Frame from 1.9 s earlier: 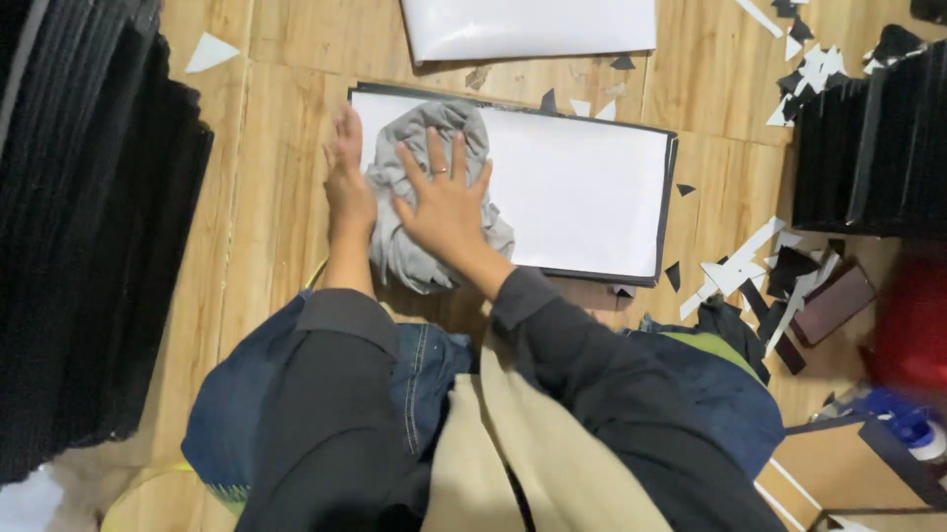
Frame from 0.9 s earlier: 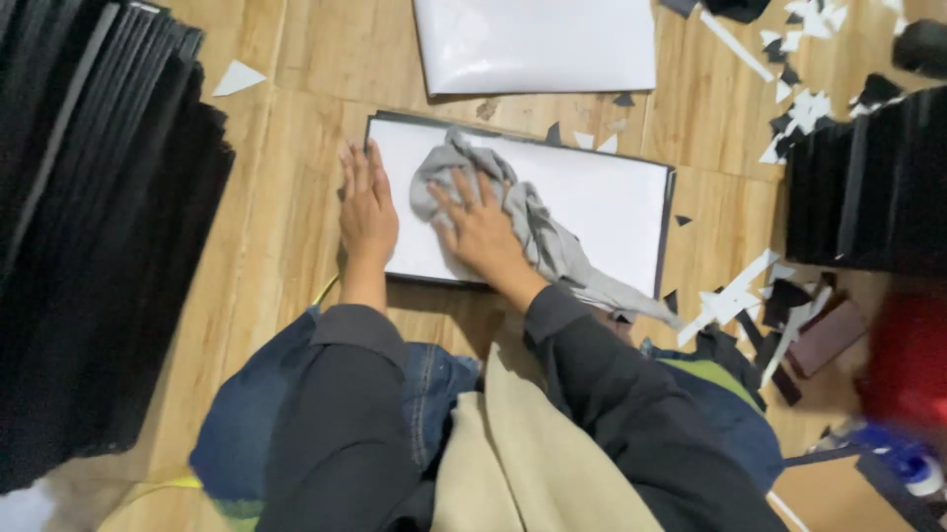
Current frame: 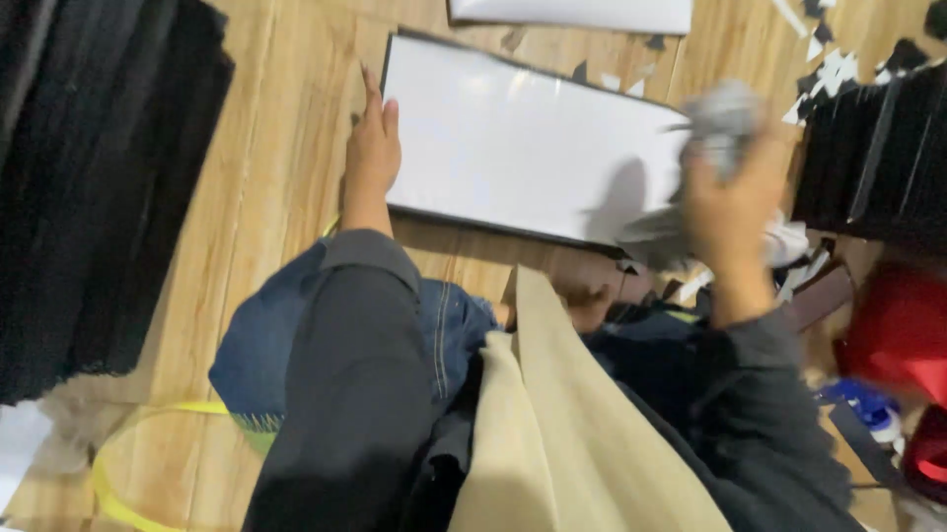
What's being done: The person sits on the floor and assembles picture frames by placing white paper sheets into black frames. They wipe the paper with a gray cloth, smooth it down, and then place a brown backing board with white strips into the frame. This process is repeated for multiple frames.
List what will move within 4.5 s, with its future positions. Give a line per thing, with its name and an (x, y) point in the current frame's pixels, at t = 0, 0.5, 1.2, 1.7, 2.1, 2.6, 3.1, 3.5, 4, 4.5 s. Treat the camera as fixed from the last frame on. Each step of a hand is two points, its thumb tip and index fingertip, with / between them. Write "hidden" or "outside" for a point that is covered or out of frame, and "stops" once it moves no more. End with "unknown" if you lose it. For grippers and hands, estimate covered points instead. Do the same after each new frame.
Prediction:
gray cloth: (710, 170) (624, 151) (609, 193) (600, 264) (564, 178) (538, 240) (535, 225) (471, 167) (490, 144) (629, 228)
left hand: (389, 100)/(362, 66) (396, 104)/(370, 67) (394, 103)/(370, 66) (398, 102)/(373, 64) (401, 112)/(381, 75) (398, 109)/(377, 72) (374, 98)/(362, 77) (369, 99)/(382, 136) (383, 106)/(377, 104) (373, 111)/(372, 115)
right hand: (705, 137)/(736, 112) (577, 127)/(591, 107) (570, 167)/(582, 143) (568, 236)/(570, 216) (539, 109)/(565, 84) (511, 235)/(514, 202) (502, 192)/(508, 160) (417, 179)/(398, 142) (455, 95)/(444, 54) (669, 175)/(678, 153)

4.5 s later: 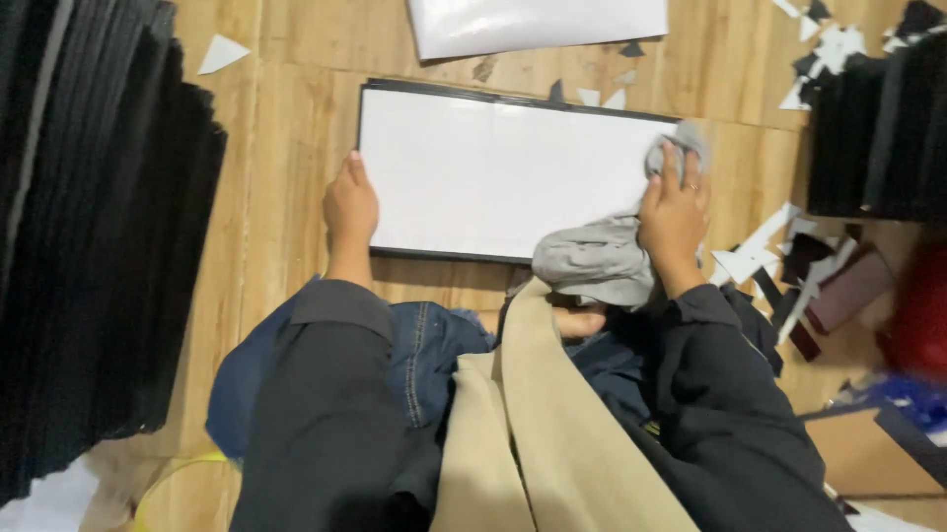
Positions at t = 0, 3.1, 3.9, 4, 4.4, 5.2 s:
gray cloth: (621, 236) (761, 160) stops
black-edged brown board with white strips: hidden hidden (541, 190) (519, 170) (534, 177) (527, 190)
left hand: (353, 155)/(356, 158) (365, 141)/(348, 118) (406, 142)/(384, 117) (385, 142)/(360, 113) (388, 150)/(361, 123) (459, 68)/(438, 65)

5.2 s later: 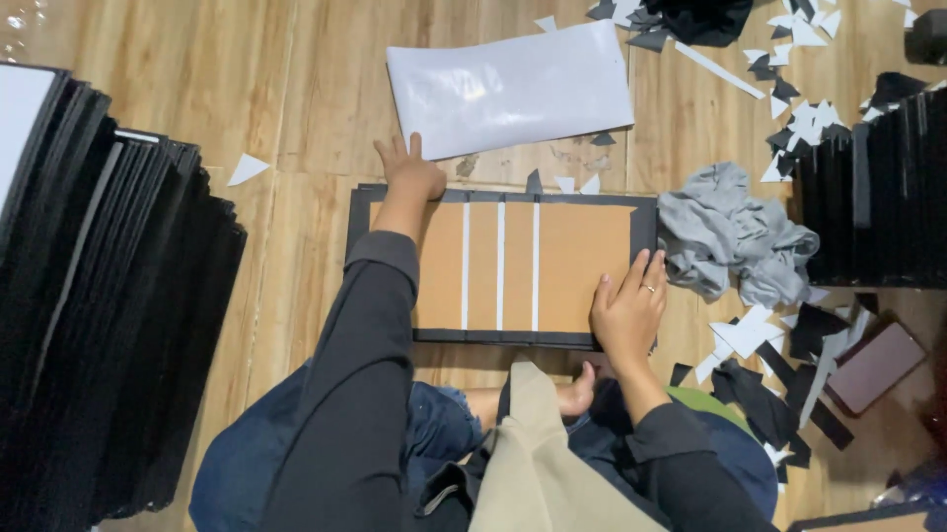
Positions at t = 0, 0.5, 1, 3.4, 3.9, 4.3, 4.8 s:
glossy white paper sheet: (511, 89) (512, 82) (526, 77) (616, 229) (523, 286) (512, 277) (514, 267)
left hand: (439, 167)/(424, 164) (448, 163)/(428, 139) (482, 123)/(447, 102) (308, 224)/(303, 214) (338, 277)/(327, 274) (327, 274)/(360, 229) (337, 266)/(359, 218)

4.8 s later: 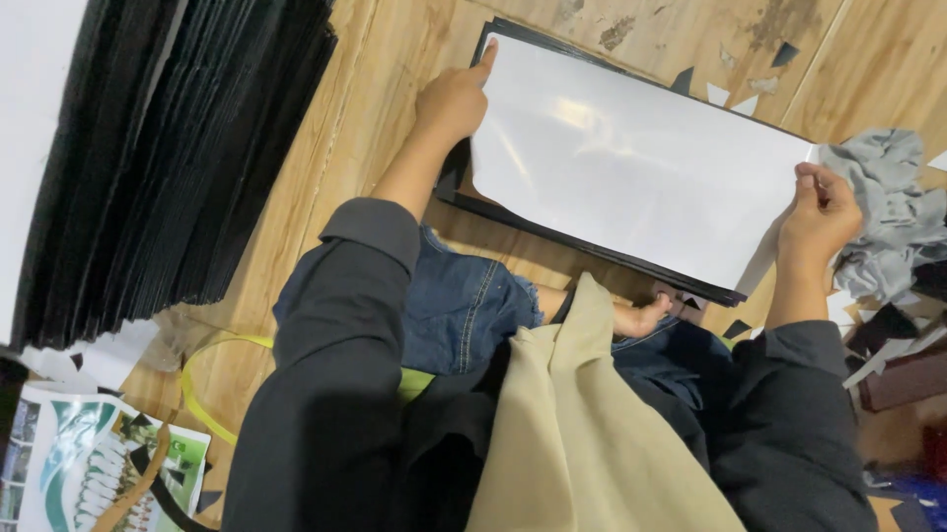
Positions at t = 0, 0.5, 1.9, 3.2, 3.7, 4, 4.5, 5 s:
gray cloth: (883, 204) (883, 204) (883, 204) (645, 149) (635, 232) (679, 167) (658, 244) (673, 221)
glossy white paper sheet: (633, 160) (620, 168) (619, 172) (611, 158) stops
left hand: (456, 95)/(495, 41) (463, 92)/(499, 46) (539, 104)/(544, 56) (510, 86)/(499, 38) stops
right hand: (810, 180)/(802, 170) (800, 187)/(800, 171) (708, 163)/(747, 127) (615, 152)/(629, 116) (617, 238)/(625, 198) (646, 157)/(668, 119) (641, 244)/(653, 206) (634, 226)/(647, 192)

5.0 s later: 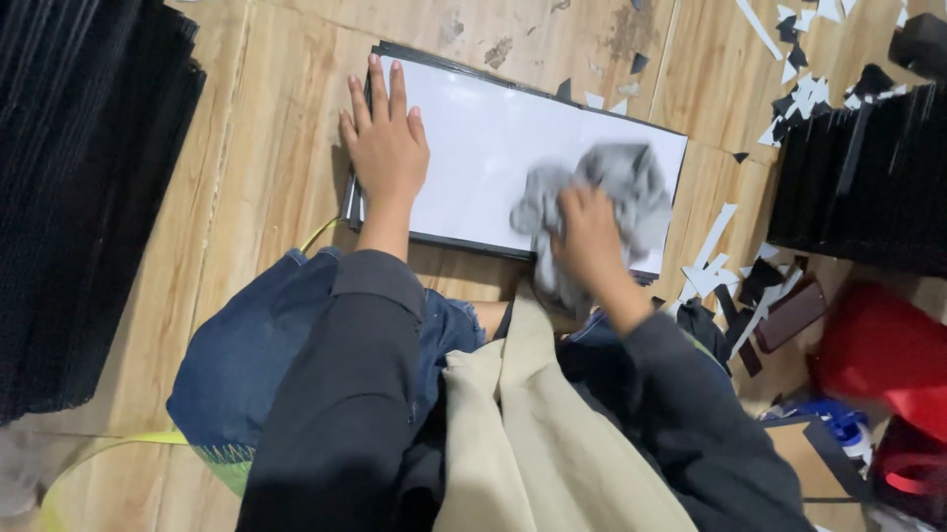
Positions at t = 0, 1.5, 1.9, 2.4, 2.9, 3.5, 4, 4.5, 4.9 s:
gray cloth: (592, 214) (509, 203) (542, 231) (547, 192) (478, 174) (613, 237) (738, 243) (723, 249) (723, 249)
left hand: (413, 107)/(395, 61) (400, 114)/(387, 72) (418, 115)/(385, 67) (418, 114)/(388, 69) (390, 117)/(389, 77) (399, 123)/(393, 76) (401, 123)/(382, 76) (404, 122)/(382, 81) (403, 127)/(381, 87)
right hand: (554, 227)/(561, 193) (450, 229)/(428, 197) (494, 251)/(485, 229) (502, 221)/(493, 195) (424, 180)/(436, 156) (640, 211)/(663, 186) (788, 219)/(873, 208) outside outside

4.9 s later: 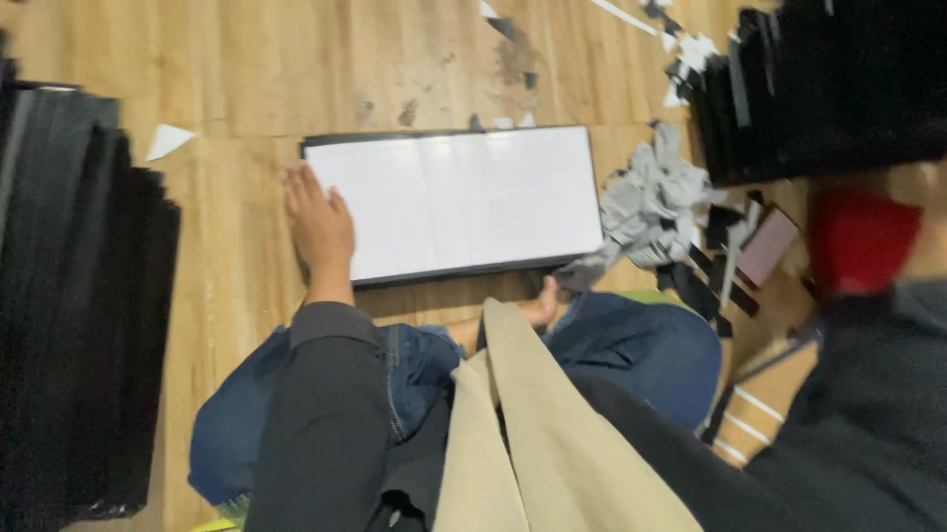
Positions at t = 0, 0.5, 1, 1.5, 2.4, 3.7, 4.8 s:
gray cloth: (651, 204) (651, 204) (651, 204) (651, 204) (644, 192) (665, 175) (665, 175)
glossy white paper sheet: hidden hidden hidden hidden hidden (477, 14) (353, 27)
left hand: (332, 192)/(304, 167) (264, 188)/(292, 181) (307, 188)/(286, 173) (314, 185)/(294, 165) (420, 192)/(397, 153) (428, 192)/(404, 149) (413, 196)/(414, 188)
right hand: (910, 85)/(921, 79) (479, 244)/(481, 196) (564, 227)/(598, 211) (577, 214)/(600, 198) (647, 178)/(664, 171) (573, 40)/(574, 40) (401, 35)/(385, 51)

